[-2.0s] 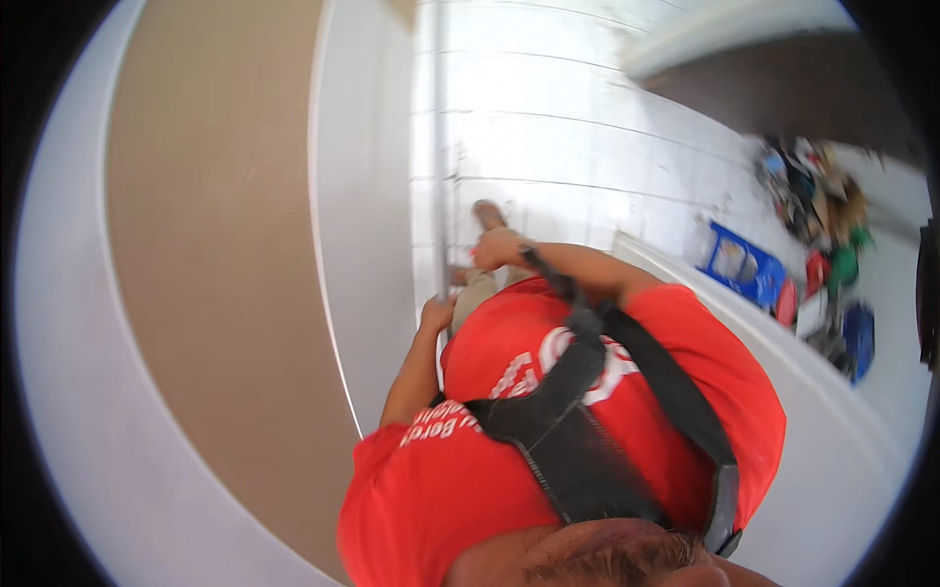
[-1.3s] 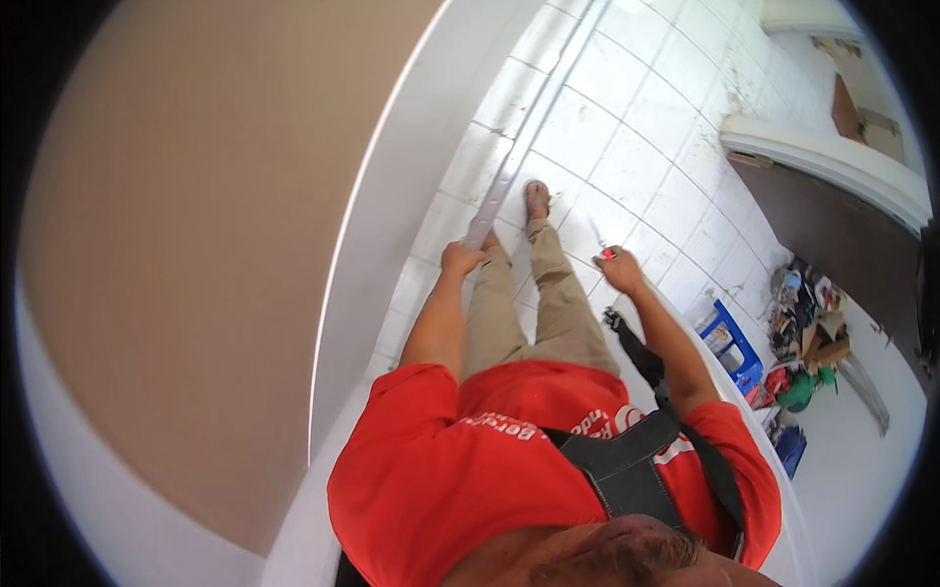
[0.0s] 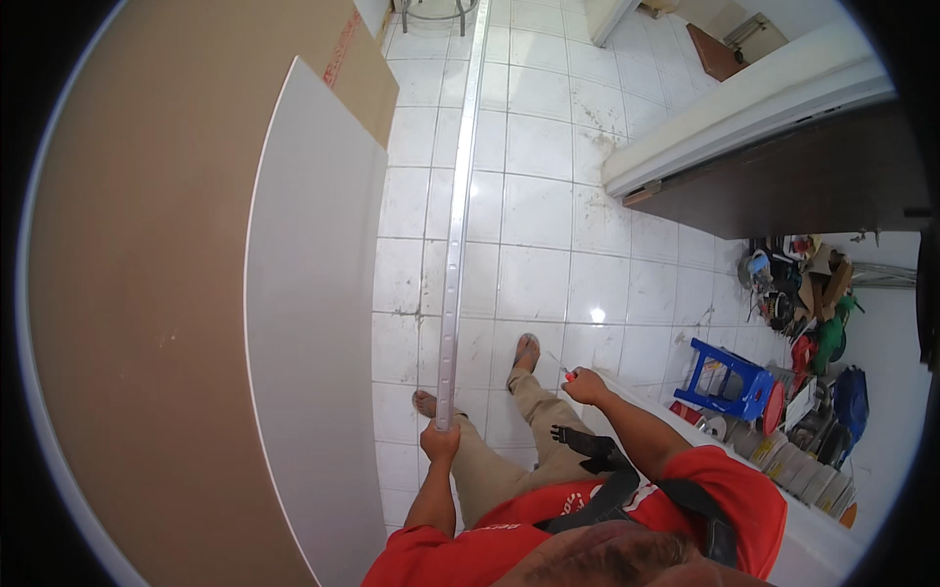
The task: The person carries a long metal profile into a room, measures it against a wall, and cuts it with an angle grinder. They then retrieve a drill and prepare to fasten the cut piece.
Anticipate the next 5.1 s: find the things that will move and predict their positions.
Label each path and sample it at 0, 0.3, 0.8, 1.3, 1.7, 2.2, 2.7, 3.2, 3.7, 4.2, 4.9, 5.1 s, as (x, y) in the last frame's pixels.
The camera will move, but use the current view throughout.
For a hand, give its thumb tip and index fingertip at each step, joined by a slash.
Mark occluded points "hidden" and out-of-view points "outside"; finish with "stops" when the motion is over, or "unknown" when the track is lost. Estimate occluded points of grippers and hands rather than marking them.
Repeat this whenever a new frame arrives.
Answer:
long silver metal profile: (457, 235) (517, 186) (556, 217) (535, 251) (597, 166) (597, 166) (597, 166) hidden hidden hidden hidden hidden
red-handled tin snips: (568, 376) (608, 337) (596, 381) (593, 411) (588, 413) (613, 388) (675, 346) (782, 286) (803, 308) (786, 278) (768, 280) (762, 279)
left hand: (455, 424)/(444, 423) (479, 381)/(468, 383) (489, 367)/(480, 368) (494, 338)/(479, 338) (486, 340)/(475, 334) (456, 394)/(436, 389) (627, 264)/(606, 256) (783, 285)/(771, 262) (809, 316)/(795, 302) (792, 285)/(779, 269) (772, 281)/(766, 265) (765, 284)/(759, 268)
right hand: (564, 387)/(574, 378) (599, 348)/(604, 350) (588, 387)/(595, 388) (585, 415)/(588, 414) (581, 417)/(582, 417) (606, 394)/(607, 393) (684, 338)/(670, 338) (795, 290)/(778, 279) (815, 322)/(796, 300) (801, 339)/(788, 333) (781, 321)/(776, 327) (770, 313)/(766, 322)

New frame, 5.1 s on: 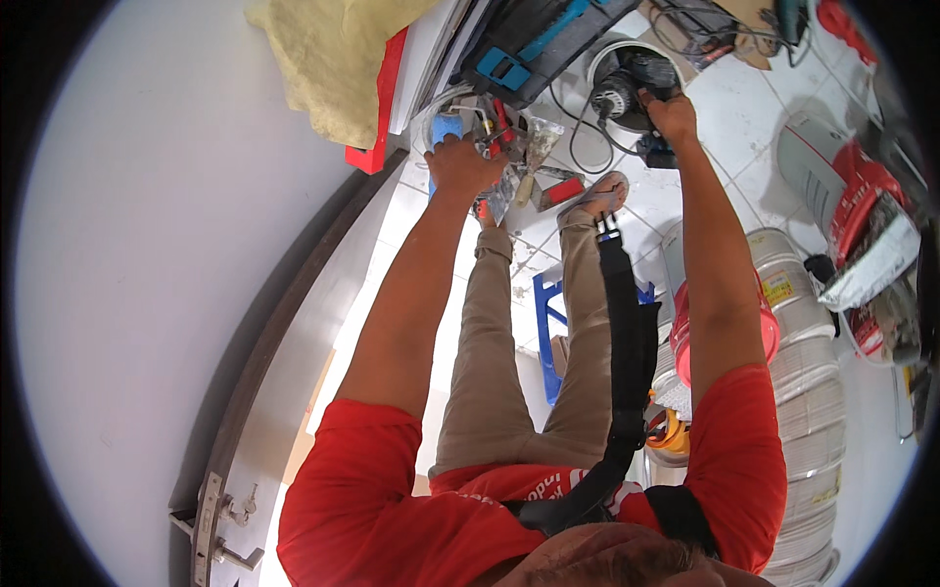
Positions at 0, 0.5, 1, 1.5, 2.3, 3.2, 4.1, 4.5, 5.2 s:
red-handled tin snips: (492, 151) (501, 147) (496, 134) (468, 159) (602, 201) (667, 203) (650, 222) (652, 252) (662, 226)
blue and black cordless drill: (656, 117) (671, 111) (728, 205) (701, 269) (710, 353) (732, 361) stops
left hand: (503, 159)/(467, 139) (512, 154)/(471, 131) (515, 156)/(465, 121) (471, 137)/(469, 148) (613, 208)/(611, 179) (675, 208)/(672, 171) (653, 254)/(638, 212) (611, 113)/(615, 62) (607, 126)/(579, 89)
right hand: (641, 90)/(667, 94) (663, 109)/(672, 103) (739, 214)/(729, 204) (714, 271)/(705, 263) (732, 356)/(722, 347) (674, 296)/(654, 274) (631, 255)/(658, 219) (646, 273)/(650, 253) (654, 251)/(657, 230)

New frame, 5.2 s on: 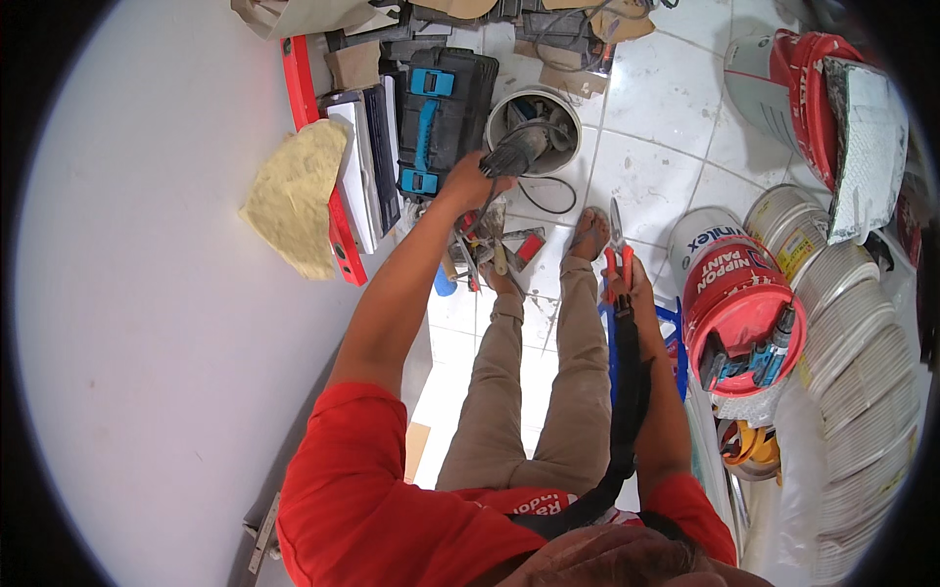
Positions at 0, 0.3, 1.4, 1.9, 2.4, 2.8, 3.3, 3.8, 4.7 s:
red-handled tin snips: (618, 247) (603, 193) hidden hidden hidden hidden hidden hidden hidden
corded angle grinder: (514, 151) (483, 184) (519, 570) outside outside (506, 572) (490, 554) (480, 541) (463, 532)
left hand: (515, 186)/(491, 163) (462, 233)/(446, 210) (453, 578)/(487, 527) outside (532, 515)/(534, 487) (539, 559)/(533, 542) (551, 577)/(555, 567) outside outside
right hand: (614, 274)/(618, 252) (599, 215)/(603, 192) outside/(479, 553) outside outside/(523, 586) (495, 575)/(503, 567) (465, 559)/(479, 549) (463, 543)/(467, 539) (455, 537)/(460, 522)

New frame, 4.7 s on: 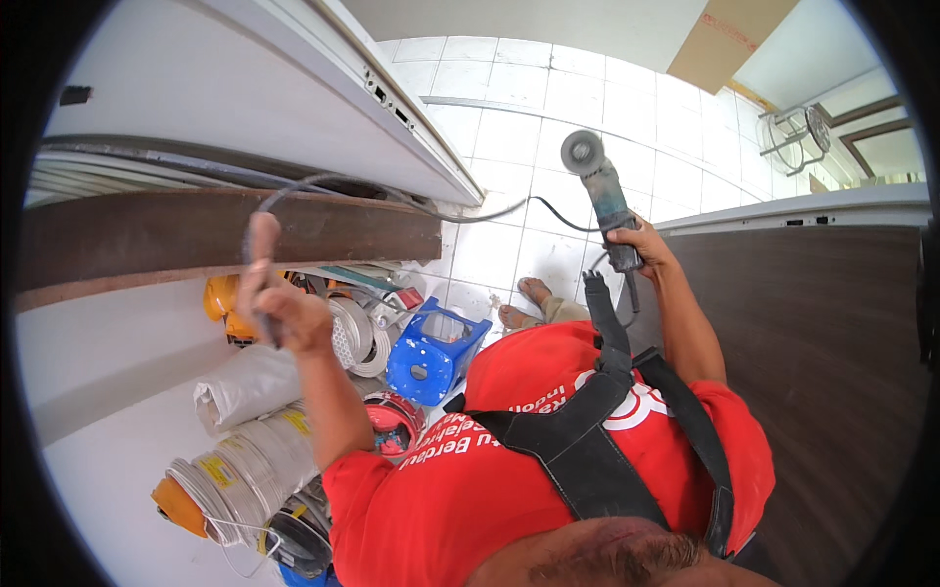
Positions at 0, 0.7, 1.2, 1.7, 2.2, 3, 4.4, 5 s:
corded angle grinder: (605, 198) (560, 261) (569, 184) (563, 136) (564, 131) (607, 176) stops
left hand: (270, 298)/(260, 253) (464, 183)/(471, 169) (524, 190)/(513, 211) (573, 145)/(574, 153) (574, 151)/(567, 155) (488, 242)/(489, 246) (491, 221)/(508, 238) (434, 213)/(443, 216)
right hand: (612, 238)/(608, 214) (611, 286)/(563, 276) (587, 200)/(567, 198) (603, 150)/(585, 155) (575, 166)/(589, 148) (603, 191)/(601, 192) (520, 207)/(517, 216) (551, 317)/(541, 325)

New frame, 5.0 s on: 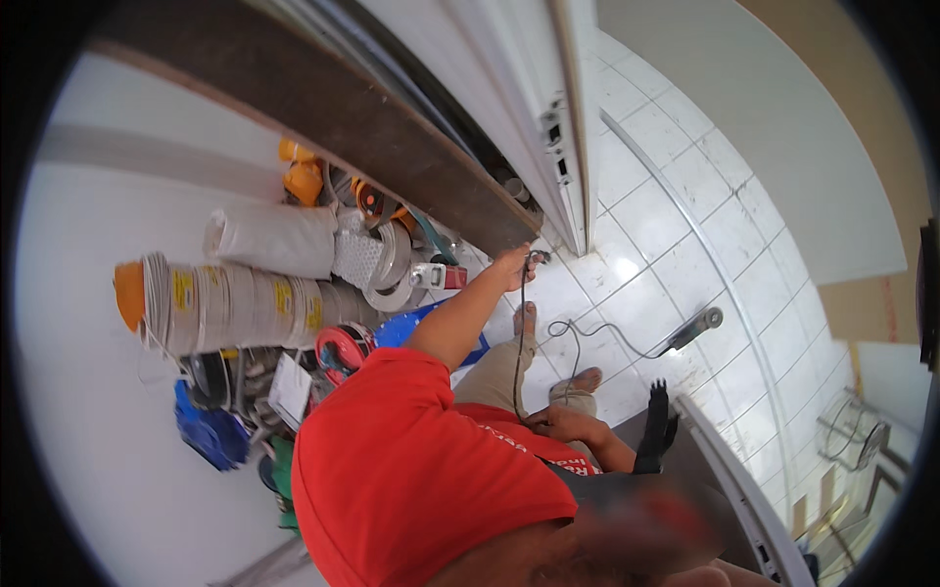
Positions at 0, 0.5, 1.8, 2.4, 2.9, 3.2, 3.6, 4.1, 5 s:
left hand: (527, 243)/(533, 252) (509, 244)/(516, 242) (473, 337)/(467, 332) (474, 337)/(468, 333) (476, 332)/(469, 330) stops
right hand: (537, 428)/(525, 424) (551, 294)/(550, 302) (511, 175)/(513, 178) (513, 168)/(515, 168) (511, 169)/(512, 170) (511, 170)/(514, 169) (507, 173)/(510, 171) (509, 169)/(511, 169) (528, 170)/(531, 169)

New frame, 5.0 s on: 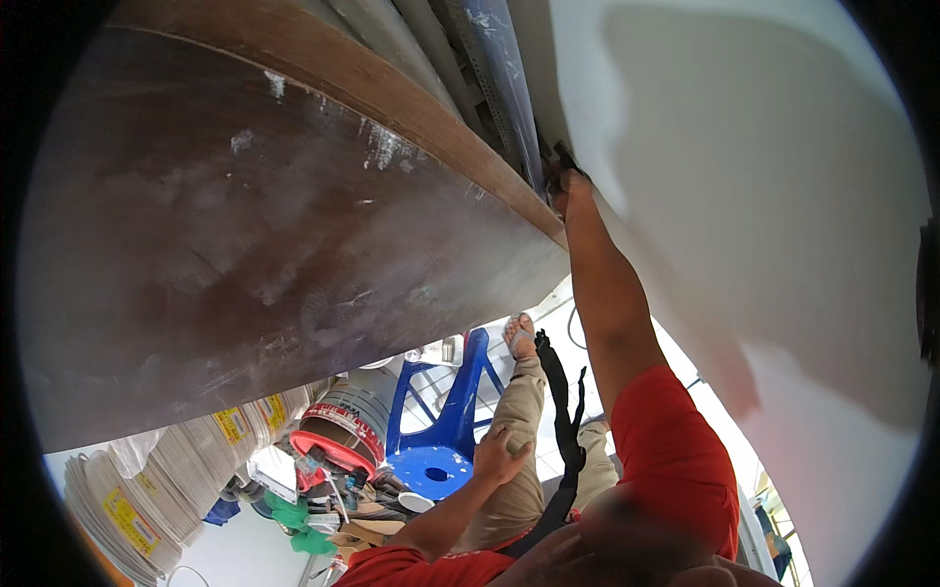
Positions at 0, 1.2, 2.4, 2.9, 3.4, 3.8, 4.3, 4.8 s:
corded angle grinder: hidden (724, 353) (724, 353) (724, 353) (724, 346) (752, 343) (773, 348) (770, 361)
left hand: (529, 446)/(510, 430) (599, 505)/(591, 490) (711, 454)/(698, 446) (725, 333)/(720, 328) (724, 283)/(718, 272) (737, 352)/(727, 333) (756, 362)/(747, 352) (749, 374)/(735, 366)
right hand: (558, 165)/(559, 161) (634, 495)/(635, 481) (714, 412)/(706, 413) (697, 378)/(699, 382) (705, 348)/(708, 351) (738, 338)/(733, 338) (760, 353)/(751, 347) (758, 365)/(753, 362)

